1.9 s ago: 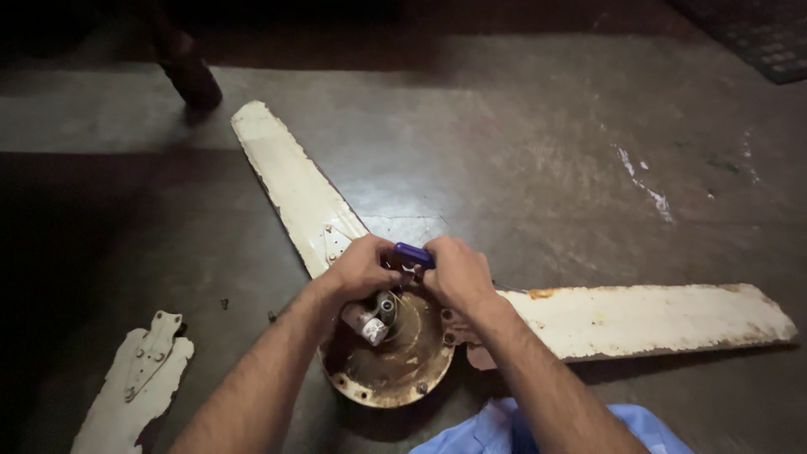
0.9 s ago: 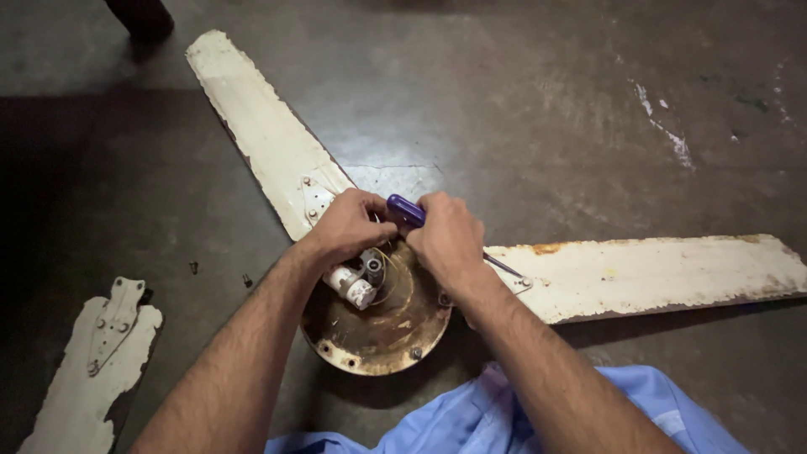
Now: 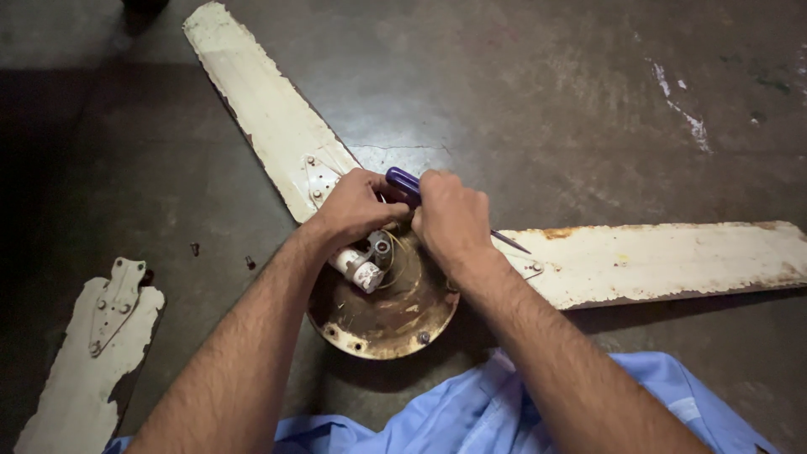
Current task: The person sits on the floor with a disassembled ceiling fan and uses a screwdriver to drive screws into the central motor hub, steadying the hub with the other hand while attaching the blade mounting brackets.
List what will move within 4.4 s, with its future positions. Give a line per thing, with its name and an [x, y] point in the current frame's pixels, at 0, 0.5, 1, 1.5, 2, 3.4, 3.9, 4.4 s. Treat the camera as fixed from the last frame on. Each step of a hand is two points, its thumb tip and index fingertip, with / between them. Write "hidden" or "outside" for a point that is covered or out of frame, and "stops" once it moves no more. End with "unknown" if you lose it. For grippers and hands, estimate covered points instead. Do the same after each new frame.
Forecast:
purple-handled screwdriver: [429, 197] [428, 199] [434, 197] [435, 199] [443, 200] [437, 214] [436, 216] [448, 155]
left hand: [402, 214]/[408, 207] [402, 218]/[410, 207] [400, 221]/[407, 210] [398, 218]/[402, 210] [394, 218]/[399, 210] [391, 217]/[395, 210] [384, 196]/[390, 189] [222, 295]/[231, 292]
right hand: [428, 204]/[430, 197] [430, 202]/[429, 195] [430, 205]/[431, 196] [419, 208]/[429, 194] [420, 209]/[431, 208] [405, 222]/[428, 215] [398, 219]/[426, 224] [388, 165]/[416, 167]

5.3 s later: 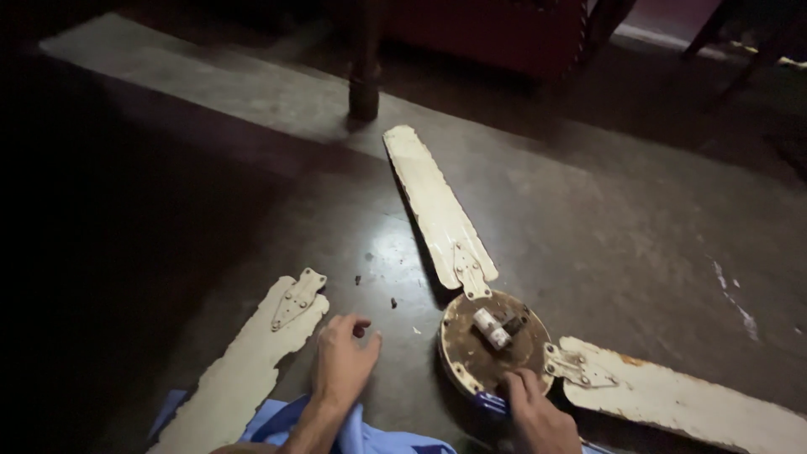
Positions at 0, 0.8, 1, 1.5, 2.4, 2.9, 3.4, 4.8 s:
purple-handled screwdriver: [517, 411] [509, 376] [516, 380] [523, 377] [524, 386] [521, 386] [524, 390] [291, 312]
chipped cream fan blade with bracket: [237, 376] [237, 376] [237, 376] [241, 388] [261, 397] [328, 422] [318, 430] [279, 415]
rusty fan motor hub with two blades: [497, 346] [497, 315] stops
left hand: [376, 334]/[365, 325] [401, 368]/[391, 355] [376, 353]/[344, 317] [305, 363]/[250, 318] [352, 393]/[319, 303] [441, 418]/[420, 317] [451, 410]/[423, 311] [309, 300]/[318, 309]
right hand: [523, 407]/[511, 369] [507, 378]/[501, 341] [499, 384]/[502, 348] [497, 373]/[509, 355] [489, 380]/[510, 372] [487, 382]/[509, 370] [488, 385]/[507, 369] [383, 325]/[399, 300]

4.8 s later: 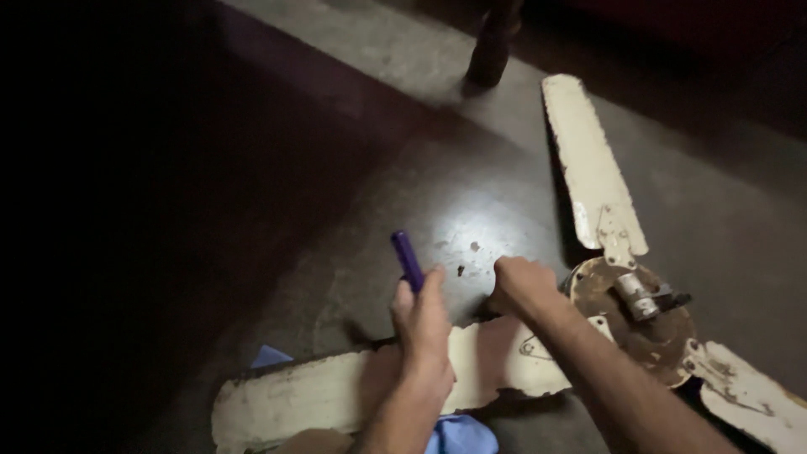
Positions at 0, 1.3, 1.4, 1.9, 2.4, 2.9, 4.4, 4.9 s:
purple-handled screwdriver: [414, 275] [508, 338] [513, 351] [512, 355] [504, 355] stops
chipped cream fan blade with bracket: [391, 382] [420, 410] [413, 404] [404, 393] [372, 404] [373, 402] [380, 412] [402, 392]
left hand: [438, 265]/[440, 278] [565, 395]/[508, 328] [561, 430]/[508, 338] [528, 429]/[516, 334] [517, 418]/[511, 350] [518, 411]/[508, 345] [524, 417]/[509, 344] [519, 420]/[504, 348]
right hand: [486, 313]/[506, 290] [662, 356]/[660, 341] [651, 358]/[644, 343] [611, 377]/[617, 364] [606, 366]/[609, 361] [602, 352]/[615, 358] [608, 351]/[616, 343] [624, 354]/[616, 342]

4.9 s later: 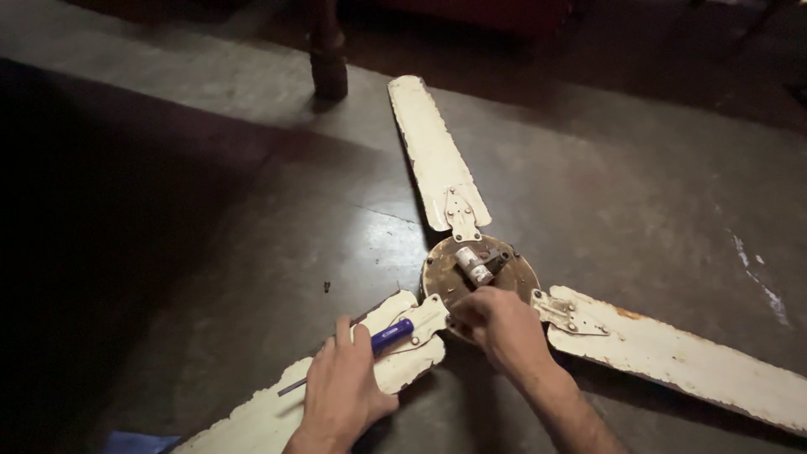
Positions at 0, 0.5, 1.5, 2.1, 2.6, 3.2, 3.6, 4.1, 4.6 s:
purple-handled screwdriver: [366, 347] [369, 347] [374, 349] [374, 347] [388, 271] [403, 263] [401, 263] [401, 263] [393, 278]
chipped cream fan blade with bracket: [277, 410] [282, 412] [261, 432] [257, 429] [269, 422] [265, 412] [267, 430] stops
left hand: [388, 401]/[366, 341] [394, 404]/[371, 338] [393, 397]/[371, 343] [398, 397]/[371, 339] [418, 269]/[397, 279] [436, 269]/[417, 275] [434, 269]/[417, 279] [434, 271]/[418, 280] [429, 282]/[401, 296]
right hand: [465, 317]/[458, 308] [447, 321]/[451, 314] [448, 315]/[467, 317] [455, 318]/[469, 311] [453, 319]/[465, 313] [453, 312]/[462, 310] [454, 310]/[465, 309] [465, 321]/[472, 321] [458, 315]/[467, 311]

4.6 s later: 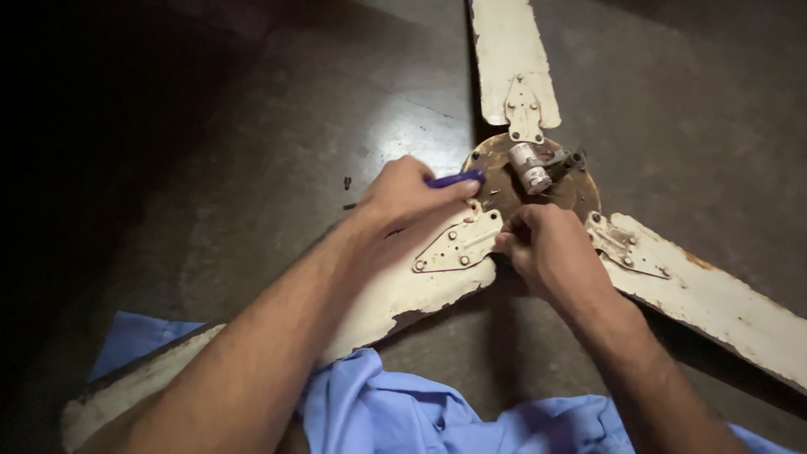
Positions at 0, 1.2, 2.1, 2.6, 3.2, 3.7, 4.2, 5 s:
purple-handled screwdriver: [426, 187] [389, 218] [397, 218] [375, 215] [389, 211] [389, 208] [392, 209] [432, 189]
chipped cream fan blade with bracket: [281, 330] [313, 314] [319, 314] [306, 311] [316, 309] [309, 312] [308, 318] [302, 331]
left hand: [468, 195]/[431, 209] [430, 225]/[412, 225] [437, 225]/[420, 229] [420, 220]/[403, 223] [432, 213]/[411, 220] [432, 215]/[409, 224] [437, 214]/[410, 225] [469, 198]/[442, 216]
right hand: [498, 235]/[508, 232] [515, 242]/[515, 234] [515, 237]/[516, 233] [512, 240]/[510, 229] [489, 236]/[491, 230] [492, 227]/[500, 226] [493, 223]/[509, 220] [494, 231]/[493, 224]

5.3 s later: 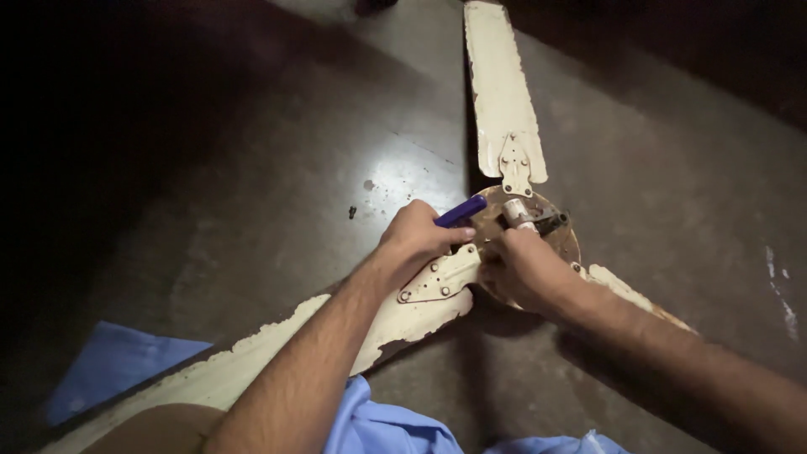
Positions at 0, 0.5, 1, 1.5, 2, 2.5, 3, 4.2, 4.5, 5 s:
chipped cream fan blade with bracket: [296, 347] [316, 335] [324, 319] [324, 318] [318, 322] [310, 328] [309, 327] stops
left hand: [469, 239]/[440, 252] [474, 240]/[454, 249] [471, 237]/[455, 243] [472, 236]/[456, 243] [473, 236]/[455, 240] [470, 235]/[453, 230] [458, 236]/[453, 228] [461, 228]/[458, 222] stops
right hand: [482, 259]/[482, 259] [491, 256]/[497, 253] [492, 269]/[492, 266] [484, 265]/[492, 269] [483, 249]/[501, 264] [481, 264]/[499, 268] [490, 284]/[483, 279] [474, 257]/[493, 262] [473, 256]/[479, 255] [481, 264]/[488, 271]

